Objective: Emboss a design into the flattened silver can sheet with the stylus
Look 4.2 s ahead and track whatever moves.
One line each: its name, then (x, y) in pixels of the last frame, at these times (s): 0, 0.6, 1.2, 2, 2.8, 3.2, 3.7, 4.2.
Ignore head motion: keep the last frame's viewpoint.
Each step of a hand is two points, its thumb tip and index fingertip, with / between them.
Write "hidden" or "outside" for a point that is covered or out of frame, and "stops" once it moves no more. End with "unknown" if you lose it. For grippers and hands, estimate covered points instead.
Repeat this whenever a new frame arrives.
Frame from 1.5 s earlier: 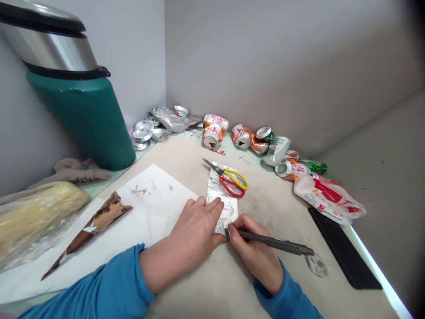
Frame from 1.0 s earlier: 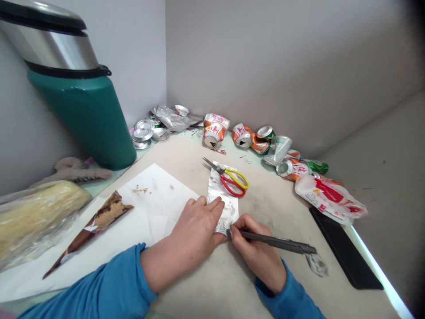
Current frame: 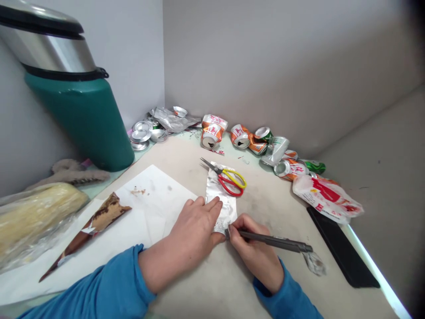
dark grey metal stylus: (270, 240) (271, 240) (283, 233) (269, 234) (269, 232) (269, 232) (272, 231) (269, 233)
right hand: (230, 227)/(236, 238) (230, 228)/(237, 239) (240, 214)/(241, 224) (231, 221)/(235, 231) stops

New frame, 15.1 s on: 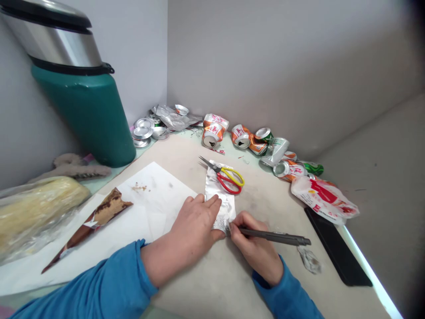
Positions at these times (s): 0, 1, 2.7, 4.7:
dark grey metal stylus: (269, 235) (294, 235) (281, 229) (275, 226)
ice cream cone in brown wrapper: (94, 222) (94, 222) hidden (109, 206)
left hand: (222, 233)/(223, 207) (179, 222)/(177, 186) unknown
right hand: (231, 225)/(237, 235) (253, 209)/(250, 216) (255, 211)/(255, 217) (255, 211)/(255, 216)

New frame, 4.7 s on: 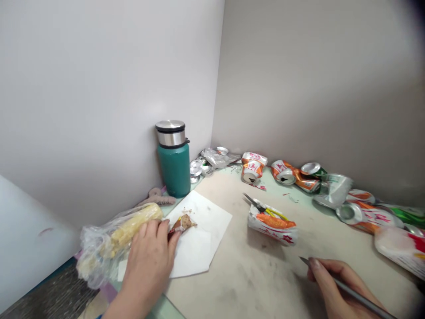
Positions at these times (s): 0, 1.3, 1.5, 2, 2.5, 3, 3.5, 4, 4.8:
dark grey metal stylus: (349, 291) (359, 299) (363, 316) (338, 295) (340, 294) (348, 297) (354, 307) (339, 295) (336, 291)
flattened silver can sheet: (272, 227) (268, 246) (269, 246) (269, 244) (269, 244) (270, 243) (268, 240) stops
left hand: (179, 233)/(173, 227) outside/(285, 295) outside/(286, 293) outside/(274, 293) (272, 280)/(277, 279) (275, 286)/(276, 262) stops
right hand: (312, 262)/(315, 270) (298, 261)/(297, 272) (296, 269)/(291, 271) (285, 258)/(283, 265) (287, 257)/(284, 266) (290, 261)/(293, 274) (290, 265)/(294, 276) (283, 264)/(291, 279) (282, 264)/(287, 277)

